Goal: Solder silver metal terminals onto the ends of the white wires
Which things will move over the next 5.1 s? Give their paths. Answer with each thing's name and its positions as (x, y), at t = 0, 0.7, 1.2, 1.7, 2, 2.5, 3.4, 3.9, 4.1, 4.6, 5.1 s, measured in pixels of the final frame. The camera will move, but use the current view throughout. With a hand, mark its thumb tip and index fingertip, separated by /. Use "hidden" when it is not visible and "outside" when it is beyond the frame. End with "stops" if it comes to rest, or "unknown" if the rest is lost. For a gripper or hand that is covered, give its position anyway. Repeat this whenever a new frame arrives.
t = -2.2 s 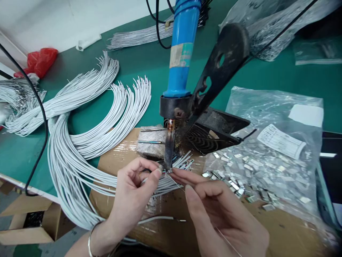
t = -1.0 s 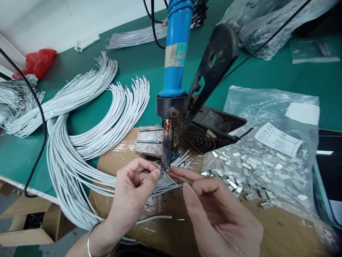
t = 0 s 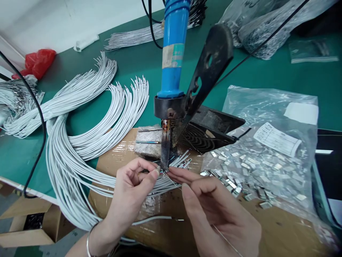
white wire with silver terminal: (144, 179) (144, 180) (144, 180) (144, 182) (146, 185) (149, 207) (140, 193) (142, 181) stops
thin solder wire: (214, 227) (216, 230) (215, 231) (214, 228) (216, 227) (225, 245) (216, 241) (205, 217) stops
left hand: (160, 168)/(156, 176) (160, 168)/(156, 175) (159, 169)/(155, 177) (158, 172)/(158, 179) (157, 176)/(159, 182) (158, 198)/(159, 207) (157, 181)/(151, 189) (162, 171)/(155, 178) (161, 168)/(156, 176) stops
right hand: (181, 181)/(184, 200) (185, 183)/(187, 205) (184, 184)/(187, 206) (183, 185)/(186, 206) (185, 185)/(187, 204) (191, 190)/(178, 192) (190, 196)/(189, 212) (178, 183)/(180, 194) (178, 183)/(181, 196) stops

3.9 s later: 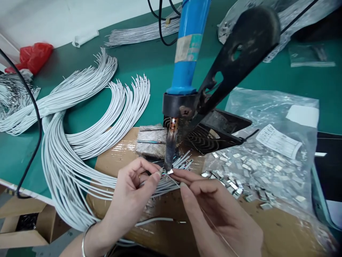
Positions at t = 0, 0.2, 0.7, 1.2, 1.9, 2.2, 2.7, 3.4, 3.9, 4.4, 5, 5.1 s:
white wire with silver terminal: (144, 181) (145, 181) (145, 182) (146, 181) (145, 182) (146, 183) (152, 215) outside outside outside outside outside
thin solder wire: (209, 220) (210, 219) (210, 220) (210, 220) (212, 224) (214, 225) (218, 248) outside outside outside outside outside
left hand: (165, 172)/(158, 178) (164, 169)/(158, 177) (163, 169)/(158, 177) (162, 169)/(158, 178) (162, 169)/(157, 177) (162, 172)/(160, 179) (162, 205)/(163, 213) (157, 255)/outside outside outside outside outside
right hand: (181, 184)/(183, 196) (181, 184)/(184, 197) (180, 184)/(185, 198) (182, 185)/(185, 198) (183, 184)/(187, 201) (182, 185)/(186, 201) (183, 200)/(180, 214) (174, 247)/outside (170, 249)/outside (172, 256)/outside outside outside

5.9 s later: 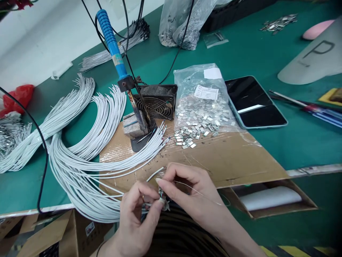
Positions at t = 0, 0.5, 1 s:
thin solder wire: (192, 188) (191, 184) (188, 181)

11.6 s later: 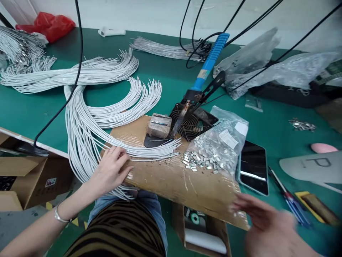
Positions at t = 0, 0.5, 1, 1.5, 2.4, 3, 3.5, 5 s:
white wire with stripped end: hidden (147, 189) (147, 172) (147, 173) (147, 173) (145, 180) (152, 181) (147, 173)
thin solder wire: hidden (216, 198) (204, 193) (191, 186) (184, 187) (185, 189) (189, 193) (184, 184)
silver metal terminal: hidden hidden hidden hidden (164, 177) (165, 184) (168, 185) (165, 173)
left hand: (130, 163)/(130, 163) (141, 185)/(138, 180) (160, 168)/(157, 173) (158, 167)/(162, 165) (165, 170)/(155, 177) (163, 180)/(157, 184) (160, 179)/(159, 185) (163, 171)/(158, 172)
right hand: (255, 196)/(228, 192) (194, 169)/(196, 169) (199, 166)/(199, 172) (173, 173)/(171, 176) (163, 175)/(160, 170) (163, 178)/(159, 181) (168, 180)/(162, 182) (165, 169)/(161, 169)

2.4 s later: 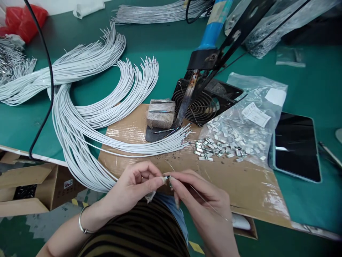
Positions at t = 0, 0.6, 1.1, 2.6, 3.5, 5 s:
white wire with stripped end: (149, 180) (149, 187) (157, 187) (150, 179) (151, 168) (154, 142)
thin solder wire: (199, 195) (201, 196) (207, 203) (200, 191) (204, 179) (206, 165)
silver metal terminal: (170, 183) (174, 191) (177, 192) (172, 177) (171, 166) (174, 139)
left hand: (170, 175)/(161, 183) (170, 186)/(164, 191) (167, 185)/(167, 191) (169, 174)/(163, 176) (171, 164)/(163, 168) (172, 139)/(165, 141)
right hand: (170, 179)/(164, 175) (171, 184)/(166, 187) (177, 186)/(169, 189) (172, 172)/(167, 172) (174, 162)/(172, 166) (188, 150)/(190, 158)

